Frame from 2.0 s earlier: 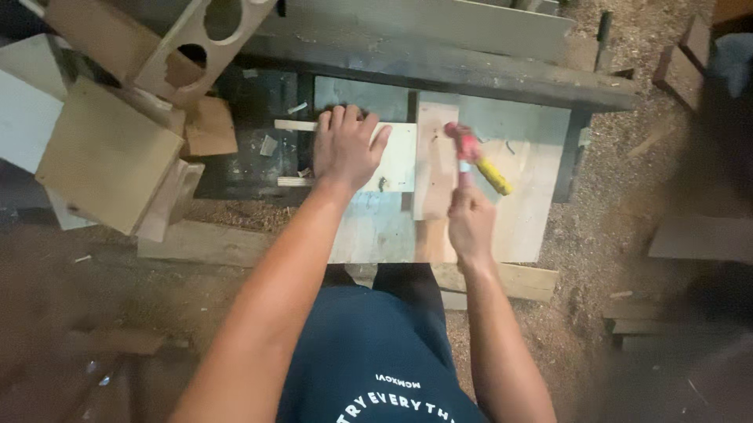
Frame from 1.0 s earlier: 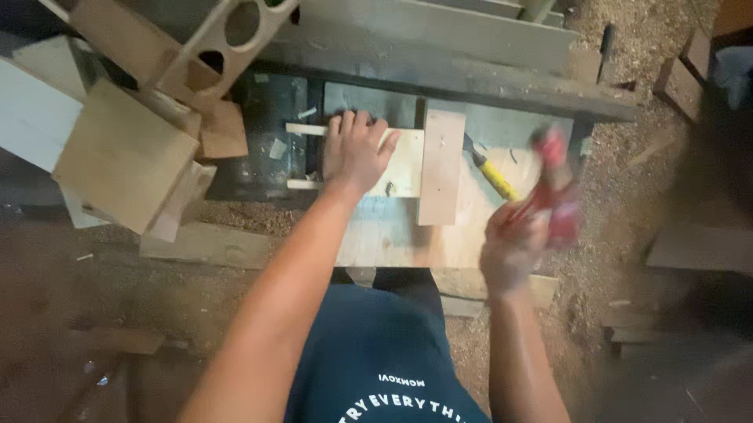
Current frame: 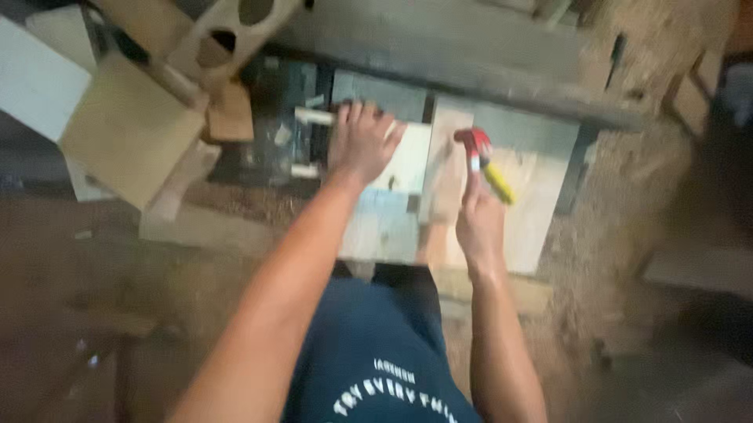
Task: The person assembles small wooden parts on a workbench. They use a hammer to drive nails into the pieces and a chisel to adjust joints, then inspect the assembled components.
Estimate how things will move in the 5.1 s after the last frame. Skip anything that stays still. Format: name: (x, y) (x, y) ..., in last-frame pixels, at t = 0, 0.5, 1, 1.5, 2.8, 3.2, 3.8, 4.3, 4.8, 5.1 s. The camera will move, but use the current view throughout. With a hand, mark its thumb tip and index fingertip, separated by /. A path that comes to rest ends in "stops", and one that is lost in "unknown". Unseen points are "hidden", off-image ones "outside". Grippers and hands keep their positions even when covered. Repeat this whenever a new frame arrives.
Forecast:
red claw hammer: (474, 166) (547, 152) (470, 162) (510, 169) (538, 187) (495, 194) (529, 180) (540, 188) (542, 204) (542, 204)
left hand: (407, 132)/(394, 121) (409, 124)/(392, 120) (408, 122)/(394, 116) (407, 121)/(389, 113) (456, 170)/(434, 111) (439, 191)/(426, 112) (388, 149)/(355, 100) (362, 146)/(339, 136) (367, 147)/(345, 130) (377, 163)/(360, 145)
right hand: (481, 178)/(469, 211) (532, 188)/(503, 215) (474, 173)/(463, 197) (510, 185)/(511, 197) (543, 199)/(540, 201) (503, 210)/(499, 212) (531, 196)/(529, 199) (539, 198)/(551, 198) (461, 174)/(477, 149) (472, 176)/(488, 155)

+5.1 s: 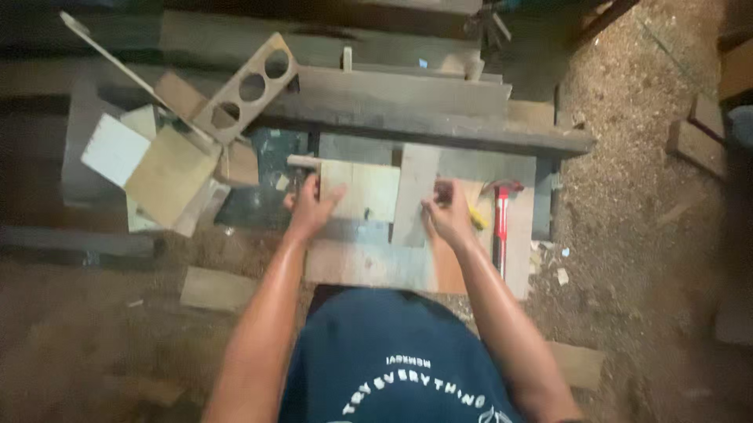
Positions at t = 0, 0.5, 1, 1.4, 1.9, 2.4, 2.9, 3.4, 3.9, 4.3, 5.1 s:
T-shaped wooden assembly with two rails: (371, 192) (375, 196) (391, 205) (368, 216) (362, 217) (343, 216) (369, 195) stops
yellowish square plywood panel: (168, 177) (168, 177) (168, 177) (168, 177) (168, 177) (168, 177) (203, 174) (292, 251) (388, 285) (378, 265) (299, 249)
pinkish rectangular plywood panel with pale reverse: (195, 211) (195, 211) (195, 211) (195, 211) (195, 211) (195, 211) (195, 211) (195, 211) (195, 211) (195, 211) (194, 182)
left hand: (342, 194)/(331, 186) (339, 205)/(328, 175) (349, 199)/(341, 196) (332, 233)/(334, 227) (348, 248)/(357, 245) (234, 244)/(233, 239) (214, 213)/(155, 174) (280, 289)/(248, 236) (366, 273)/(359, 280) (352, 255)/(342, 259) (181, 218)/(196, 224)
right hand: (423, 202)/(433, 184) (444, 221)/(449, 215) (456, 208)/(465, 188) (459, 202)/(458, 190) (396, 214)/(408, 183) (358, 227)/(367, 193) (251, 193)/(256, 185) (326, 252)/(324, 241) (410, 287)/(418, 274) (401, 266)/(409, 253) (343, 240)/(346, 226)

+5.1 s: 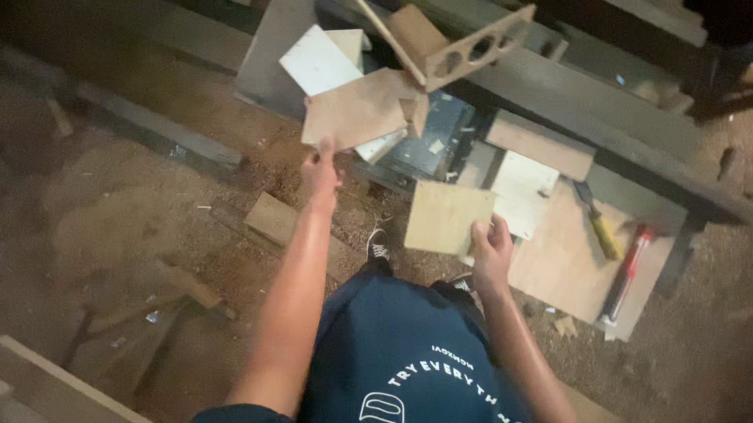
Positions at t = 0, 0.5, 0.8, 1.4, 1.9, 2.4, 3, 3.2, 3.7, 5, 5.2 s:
yellowish square plywood panel: (448, 217) (438, 182) (492, 248) (587, 256) (598, 247) stops
pinkish rectangular plywood panel with pale reverse: (354, 112) (385, 171) (433, 225) (473, 274) (470, 255) (469, 263) (478, 252) (498, 210) (505, 199) (512, 202) (525, 201)
left hand: (329, 143)/(333, 153) (373, 197)/(374, 186) (408, 234)/(413, 225) (441, 276)/(445, 263) (441, 263)/(438, 257) (439, 262)/(437, 253) (453, 251)/(449, 235) (472, 212)/(464, 201) (479, 198)/(476, 189) (496, 176)/(500, 152) (504, 172)/(501, 129)
right hand: (477, 224)/(481, 212) (470, 188)/(472, 176) (518, 263)/(520, 256) (581, 278)/(590, 280) (559, 276)/(575, 274) (507, 276)/(504, 271) (516, 265)/(514, 257) (531, 230)/(534, 218) (531, 226)/(537, 217) (526, 233)/(522, 250) (530, 234)/(516, 245)

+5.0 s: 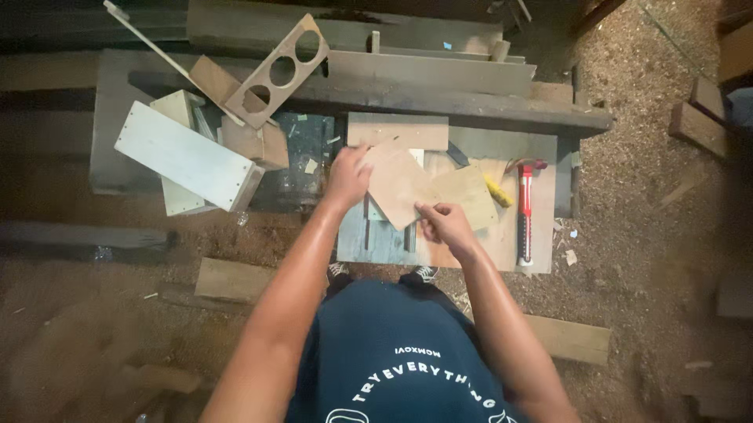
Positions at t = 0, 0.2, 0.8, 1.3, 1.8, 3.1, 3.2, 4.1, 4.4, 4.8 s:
yellowish square plywood panel: (464, 196) (464, 196) (464, 196) (464, 196) (464, 196) (464, 196) (464, 196) (464, 196) (462, 199) (489, 177)
pinkish rectangular plywood panel with pale reverse: (395, 182) (401, 177) (399, 186) (398, 187) (397, 187) (397, 184) (397, 184) (340, 182) (344, 181) (357, 192)
left hand: (372, 165)/(367, 142) (374, 159)/(351, 123) (373, 199)/(370, 182) (371, 197)/(371, 181) (372, 198)/(370, 181) (370, 204)/(367, 190) (369, 202)/(369, 188) (335, 190)/(338, 183) (332, 195)/(337, 188) (344, 199)/(349, 194)
right hand: (419, 204)/(424, 220) (418, 205)/(412, 219) (409, 215)/(425, 219) (408, 214)/(424, 187) (408, 216)/(424, 185) (419, 210)/(425, 200) (418, 211)/(424, 200) (454, 220)/(455, 210) (473, 218)/(502, 214) (487, 213)/(490, 213)

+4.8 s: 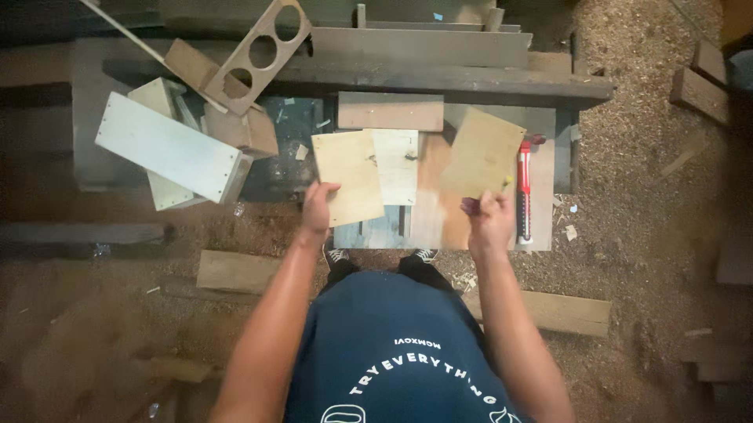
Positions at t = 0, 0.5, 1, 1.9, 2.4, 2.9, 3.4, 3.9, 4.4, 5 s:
yellowish square plywood panel: (482, 155) (386, 181) (393, 185) (390, 186) (343, 208) (323, 231) (308, 233) (269, 205) (445, 209) (497, 230)
pinkish rectangular plywood panel with pale reverse: (348, 177) (375, 134) (386, 138) (385, 138) (335, 165) (312, 191) (299, 200) hidden hidden (493, 210)
left hand: (335, 185)/(340, 179) (342, 168)/(380, 161) (352, 173)/(381, 165) (354, 169)/(380, 161) (304, 198)/(335, 189) (318, 222)/(330, 227) (302, 234)/(328, 230) (271, 219)/(283, 220) (420, 214)/(419, 221) (470, 225)/(470, 218)
right hand: (482, 193)/(486, 193) (417, 202)/(431, 193) (418, 205)/(429, 193) (417, 207)/(426, 196) (376, 223)/(383, 215) (358, 234)/(366, 223) (346, 233)/(353, 221) (308, 199)/(312, 189) (461, 238)/(472, 230) (487, 268)/(499, 264)

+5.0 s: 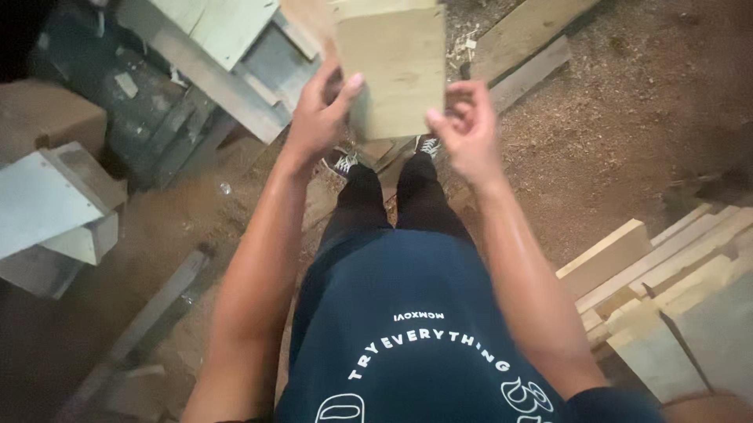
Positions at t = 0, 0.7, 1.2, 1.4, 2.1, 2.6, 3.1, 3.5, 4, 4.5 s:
yellowish square plywood panel: (393, 73) (392, 108) (310, 129) (259, 124) (220, 74) (186, 74) (184, 66) (182, 67) (181, 63) (249, 110)
pinkish rectangular plywood panel with pale reverse: (386, 6) (385, 40) (261, 58) (180, 60) outside (49, 15) (39, 4) (39, 5) outside (192, 18)
left hand: (360, 78)/(362, 51) (367, 116)/(369, 100) (276, 146)/(278, 119) (218, 138)/(225, 108) (187, 105)/(186, 72) (161, 110)/(157, 73) (162, 108)/(161, 76) (143, 108)/(154, 73) (148, 104)/(153, 66) (205, 145)/(187, 103)
right hand: (432, 117)/(449, 93) (431, 137)/(445, 117) (360, 160)/(369, 131) (320, 151)/(324, 118) (299, 88)/(287, 57) (266, 52)/(251, 25) (261, 36)/(248, 16) (262, 40)/(252, 19) (260, 35)/(249, 14) (295, 101)/(263, 55)

